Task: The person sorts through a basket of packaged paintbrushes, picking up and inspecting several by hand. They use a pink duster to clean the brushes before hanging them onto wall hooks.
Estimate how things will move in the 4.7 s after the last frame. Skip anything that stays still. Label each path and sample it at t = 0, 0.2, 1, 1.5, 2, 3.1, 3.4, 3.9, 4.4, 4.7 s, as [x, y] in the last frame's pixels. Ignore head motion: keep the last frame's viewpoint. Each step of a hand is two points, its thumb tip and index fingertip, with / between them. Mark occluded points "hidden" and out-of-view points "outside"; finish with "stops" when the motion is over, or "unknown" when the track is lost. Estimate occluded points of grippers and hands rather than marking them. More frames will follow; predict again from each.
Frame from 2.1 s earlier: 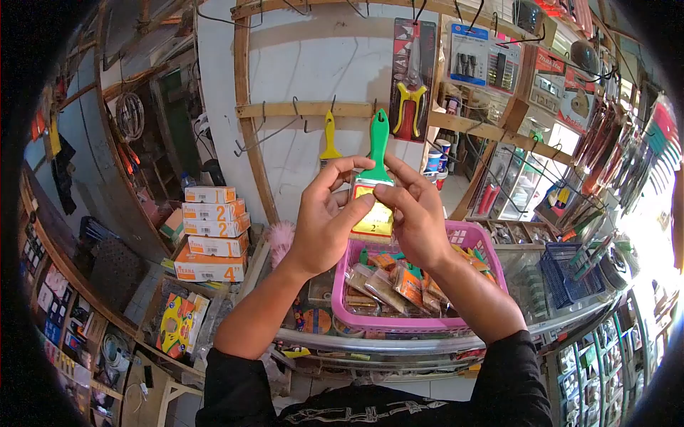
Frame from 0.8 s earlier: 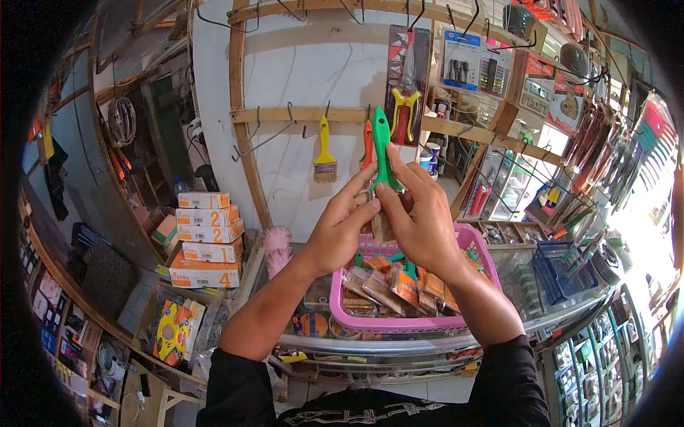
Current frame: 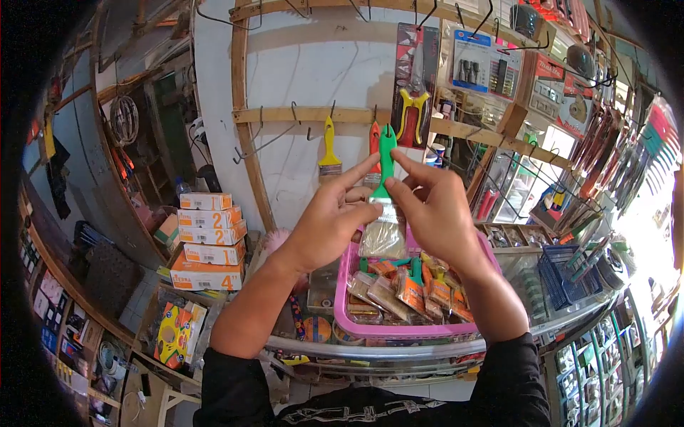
narrow green paintbrush: [384, 192] [378, 190] [374, 168] stops
wide green paintbrush: hidden hidden hidden hidden [388, 265] [394, 264] [396, 264] [404, 260] [404, 231] [411, 236]
left hand: [376, 210]/[376, 158] [371, 212]/[371, 164] [361, 193]/[366, 155] [378, 261]/[382, 242] [383, 270]/[382, 255] [390, 281]/[387, 274] [395, 278]/[389, 273] [384, 251]/[384, 256] [380, 236]/[385, 232] [389, 241]/[392, 235]
right hand: [392, 185]/[394, 160] [384, 202]/[390, 160] [379, 195]/[381, 151] [401, 270]/[388, 238] [412, 286]/[402, 269] [424, 285]/[411, 272] [427, 282]/[414, 275] [424, 283]/[416, 276] [415, 245]/[418, 241] [416, 242]/[417, 240]

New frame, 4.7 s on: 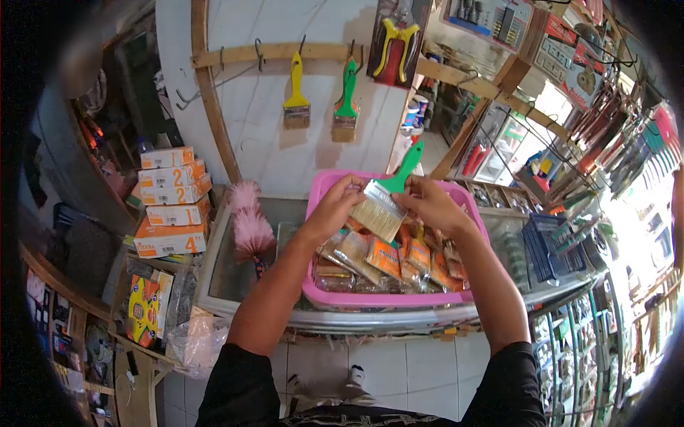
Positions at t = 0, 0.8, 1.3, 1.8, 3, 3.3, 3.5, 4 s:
wide green paintbrush: [389, 189] [276, 285] [189, 306] [176, 301] [174, 290] [181, 318] [179, 310] [188, 311]
pink feather duster: [252, 226] [252, 226] [252, 228] [231, 233] [230, 288] [217, 268] [188, 321] [214, 327]
left hand: [362, 193]/[366, 187] [266, 309]/[279, 280] [186, 324]/[188, 304] [174, 316]/[175, 297] [176, 310]/[166, 292] [176, 331]/[179, 311] [156, 335]/[169, 311] [163, 332]/[171, 315]
right hand: [395, 196]/[395, 194] [271, 295]/[273, 284] [245, 285]/[255, 267] [239, 321]/[242, 309] [257, 359]/[268, 344] [242, 343]/[252, 325] [224, 354]/[227, 336] [244, 363]/[243, 343]

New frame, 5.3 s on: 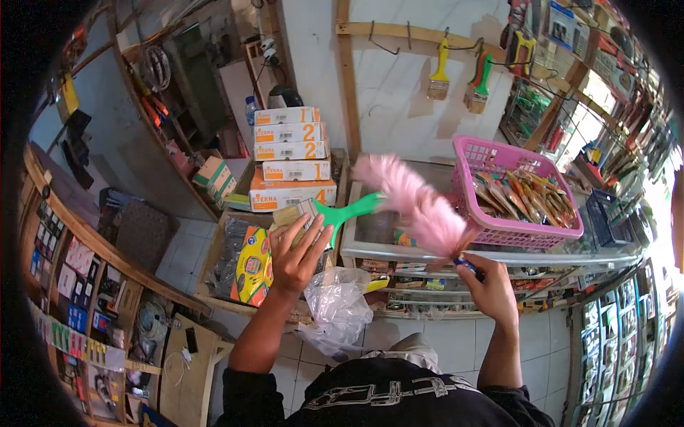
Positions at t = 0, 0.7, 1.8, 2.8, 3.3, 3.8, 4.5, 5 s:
wide green paintbrush: [326, 216] [382, 239] [357, 222] [341, 207] [342, 228] [346, 229] [337, 234] [352, 238]
pink feather duster: [421, 211] [396, 168] [372, 186] [361, 241] [382, 212] [365, 211] [372, 206] [367, 216]
left hand: [318, 242]/[328, 227] [379, 256]/[365, 240] [344, 253]/[349, 239] [318, 253]/[326, 240] [345, 253]/[334, 235] [348, 261]/[337, 239] [336, 264]/[328, 244] [351, 269]/[346, 252]
right hand: [457, 272]/[460, 264] [406, 257]/[413, 253] [427, 242]/[434, 228] [429, 258]/[430, 248] [442, 259]/[443, 250] [427, 255]/[431, 247] [421, 260]/[422, 253] [413, 261]/[414, 256]

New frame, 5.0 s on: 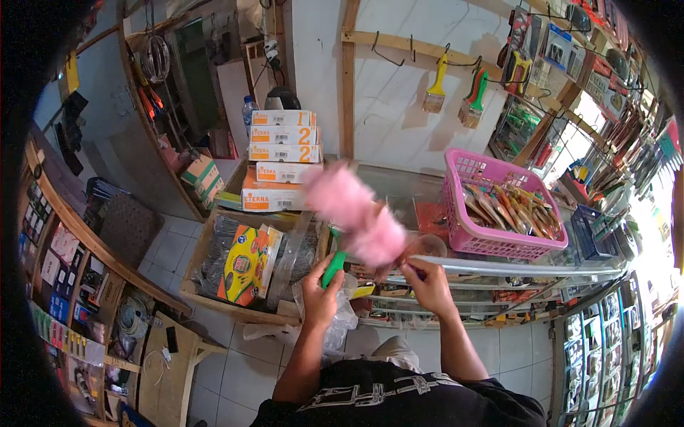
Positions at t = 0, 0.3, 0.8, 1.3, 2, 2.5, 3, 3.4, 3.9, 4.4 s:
wide green paintbrush: [344, 241] [350, 227] [351, 240] [342, 241] [365, 227] [413, 205] [425, 139] [411, 115] [399, 104] [375, 92]
pink feather duster: [359, 220] [331, 233] [376, 197] [381, 185] [384, 194] stops
left hand: [343, 271]/[337, 255] [342, 268]/[335, 249] [347, 271]/[341, 255] [338, 273]/[334, 257] [327, 237]/[320, 226] [396, 179]/[389, 152] [411, 77]/[399, 62] [387, 48]/[386, 61] [362, 44]/[367, 56] [353, 53]/[365, 51]
right hand: [403, 266]/[405, 261] [390, 264]/[392, 259] [402, 248]/[404, 244] [390, 230]/[397, 210] [417, 222]/[408, 205] [405, 230]/[428, 184] [409, 162]/[421, 138] [395, 141]/[405, 120] [386, 128]/[398, 110] [371, 118]/[384, 95]

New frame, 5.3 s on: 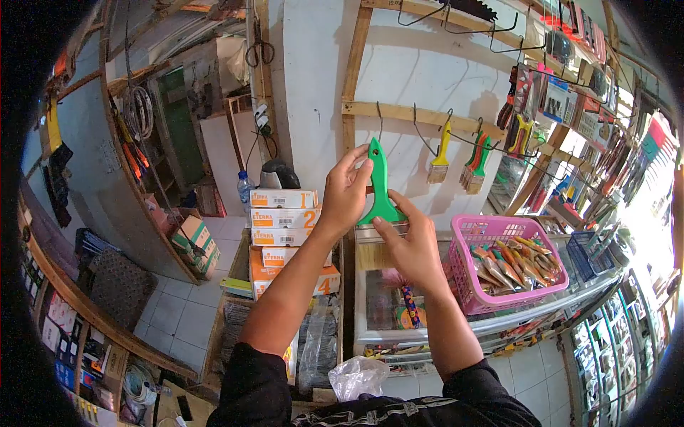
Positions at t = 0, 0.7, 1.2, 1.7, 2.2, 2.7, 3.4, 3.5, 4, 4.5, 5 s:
wide green paintbrush: [382, 209] [383, 194] [382, 166] [378, 155] stops
left hand: [371, 160]/[374, 149] [380, 168]/[376, 147] [386, 166]/[382, 149] [380, 158]/[378, 135] [375, 168]/[377, 140] [393, 218]/[398, 200] [491, 270]/[495, 256] [498, 272]/[499, 254] [498, 285]/[503, 268] [501, 267]/[500, 260] [479, 247]/[480, 252]
right hand: [378, 221]/[389, 192] [382, 207]/[389, 169] [388, 182]/[390, 153] [384, 168]/[384, 141] [379, 174]/[385, 142] [389, 227]/[402, 184] [512, 273]/[505, 238] [520, 277]/[511, 245] [518, 277]/[512, 261] [520, 275]/[515, 258] [505, 263]/[506, 245]

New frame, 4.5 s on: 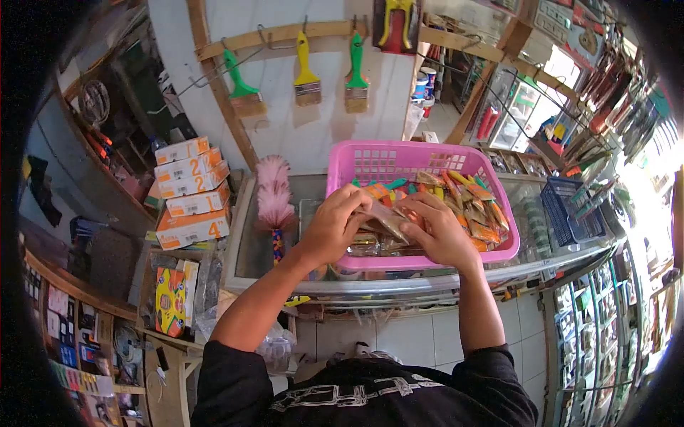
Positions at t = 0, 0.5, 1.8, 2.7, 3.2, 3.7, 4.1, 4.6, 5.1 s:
pink feather duster: [275, 203] [275, 203] [271, 200] [257, 190] [273, 181] [285, 226] [242, 276] [247, 277] [250, 260]
orange packaged paintbrush: [383, 217] [330, 199] [242, 259] [235, 248] [238, 246] [238, 250] [229, 242] stops
left hand: [367, 216]/[363, 205] [281, 189]/[297, 195] [216, 253]/[225, 241] [204, 241]/[221, 231] [218, 251]/[234, 244] [220, 254]/[233, 247] [213, 264]/[222, 251] [216, 269]/[225, 252] [215, 270]/[219, 252]
right hand: [402, 231]/[402, 203] [344, 214]/[346, 184] [267, 232]/[283, 228] [238, 276]/[251, 262] [237, 268]/[253, 260] [284, 305]/[293, 288] [278, 311]/[283, 300] [289, 311]/[293, 296] [293, 298]/[301, 287]

